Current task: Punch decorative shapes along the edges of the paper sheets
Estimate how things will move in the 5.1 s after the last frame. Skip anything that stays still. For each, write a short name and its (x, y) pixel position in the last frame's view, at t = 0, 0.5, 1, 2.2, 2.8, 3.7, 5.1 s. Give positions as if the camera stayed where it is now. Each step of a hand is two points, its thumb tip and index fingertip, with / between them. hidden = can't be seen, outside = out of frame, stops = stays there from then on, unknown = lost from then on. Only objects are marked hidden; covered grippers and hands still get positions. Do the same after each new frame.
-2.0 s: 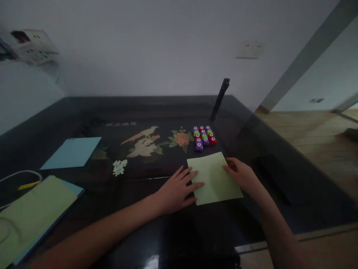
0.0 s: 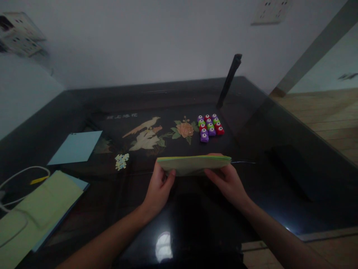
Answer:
green paper sheet with punched edge: (192, 166) (193, 166) (193, 166) (195, 168) (192, 167) (189, 179) (189, 180)
stack of green paper sheets: (192, 165) (193, 165) (193, 166) (195, 167) (192, 167) (189, 180) (189, 181)
bunch of colorful craft punches: (210, 127) (210, 127) (210, 127) (210, 127) (210, 127) (210, 127) (199, 123)
left hand: (174, 169)/(172, 161) (170, 169)/(157, 148) (167, 169)/(179, 157) (169, 170)/(173, 164) (168, 173)/(172, 168) (173, 205)/(179, 190) (202, 136)/(201, 119)
right hand: (205, 170)/(205, 159) (206, 169)/(206, 159) (214, 168)/(225, 149) (219, 168)/(217, 164) (217, 166)/(215, 166) (207, 175)/(204, 160) unknown

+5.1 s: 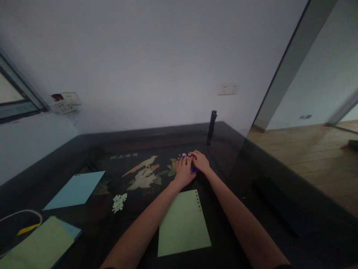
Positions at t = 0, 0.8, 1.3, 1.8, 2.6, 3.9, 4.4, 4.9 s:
bunch of colorful craft punches: (190, 161) (176, 168) (177, 168) (173, 164) (174, 170) (173, 175) (173, 176) (169, 176)
left hand: (194, 173)/(192, 157) (166, 172)/(169, 160) (185, 181)/(184, 174) (171, 170)/(170, 163) (168, 166)/(168, 159) (169, 171)/(171, 162) (165, 181)/(169, 170) (173, 252)/(178, 247)

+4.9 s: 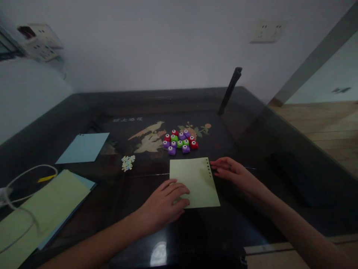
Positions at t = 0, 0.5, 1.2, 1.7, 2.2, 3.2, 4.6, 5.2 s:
green paper sheet with punched edge: (193, 182) (187, 182) stops
stack of green paper sheets: (193, 183) (187, 182) stops
left hand: (183, 207)/(189, 204) (181, 204)/(183, 204) (203, 252)/(195, 244) (197, 245)/(186, 242) (195, 248)/(187, 242) (194, 243)/(189, 240) (194, 244)/(190, 239) (194, 240)/(190, 237)
right hand: (216, 170)/(215, 164) (208, 170)/(208, 163) (200, 195)/(207, 202) (198, 224)/(211, 225) (197, 223)/(209, 223) (197, 232)/(207, 228) (198, 229)/(205, 228) (197, 229)/(204, 225)

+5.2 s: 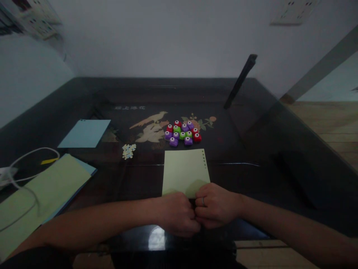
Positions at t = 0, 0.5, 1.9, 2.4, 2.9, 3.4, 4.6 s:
left hand: (191, 231)/(187, 227) (191, 237)/(186, 231) (194, 227)/(185, 226) (193, 227)/(186, 224) (188, 204)/(189, 203) (152, 159)/(156, 146) (163, 155)/(164, 148)
right hand: (195, 221)/(202, 218) (197, 225)/(206, 221) (196, 219)/(202, 216) (196, 220)/(203, 216) (205, 197)/(208, 203) (216, 162)/(212, 157) (200, 158)/(197, 147)

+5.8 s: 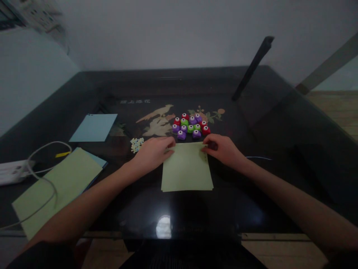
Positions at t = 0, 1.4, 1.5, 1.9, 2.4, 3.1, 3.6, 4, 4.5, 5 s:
green paper sheet with punched edge: (187, 166) (202, 165) (203, 167) (201, 170) (202, 170) (202, 171) (203, 170) (202, 168) (199, 160) (199, 161)
purple craft punch: (196, 134) (196, 134) (196, 134) (196, 134) (196, 134) (196, 134) (205, 122) (243, 142) (232, 148) (233, 151)
left hand: (171, 150)/(173, 148) (189, 162)/(185, 167) (189, 163)/(183, 169) (189, 166)/(187, 169) (190, 167)/(187, 169) (190, 167)/(187, 171) (190, 166)/(187, 170) (191, 163)/(188, 167) (187, 157)/(181, 167) (187, 158)/(183, 168)
right hand: (202, 149)/(204, 147) (220, 163)/(214, 162) (219, 164)/(215, 164) (218, 159)/(220, 166) (205, 132)/(204, 132) (196, 137)/(194, 131) (203, 130)/(204, 123) (235, 150)/(235, 138) (231, 153)/(224, 145) (233, 148)/(225, 151)

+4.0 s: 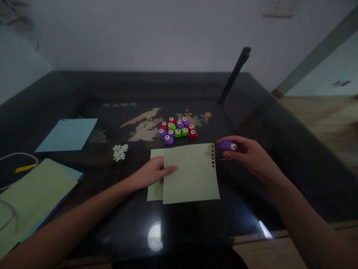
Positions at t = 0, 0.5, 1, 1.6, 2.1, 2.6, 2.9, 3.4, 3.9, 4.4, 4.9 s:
green paper sheet with punched edge: (190, 173) (186, 167) (186, 168) (186, 169) stops
purple craft punch: (228, 146) (218, 152) (219, 155) (218, 158) (218, 159) (218, 160) (218, 161) (215, 164) stops
left hand: (178, 169)/(176, 173) (174, 163)/(169, 174) (175, 165)/(170, 174) (175, 165)/(170, 174) (175, 165)/(168, 176) (174, 165)/(166, 178) (174, 166)/(167, 178) (174, 166)/(166, 178) (175, 167)/(167, 177) (175, 167)/(172, 175) (175, 167)/(170, 176)
right hand: (221, 154)/(220, 142) (217, 157)/(211, 149) (219, 153)/(212, 156) (216, 157)/(211, 157) (216, 158)/(210, 158) (215, 159)/(210, 159) (214, 161)/(210, 160) (212, 166)/(210, 165) (209, 168)/(210, 168) stops

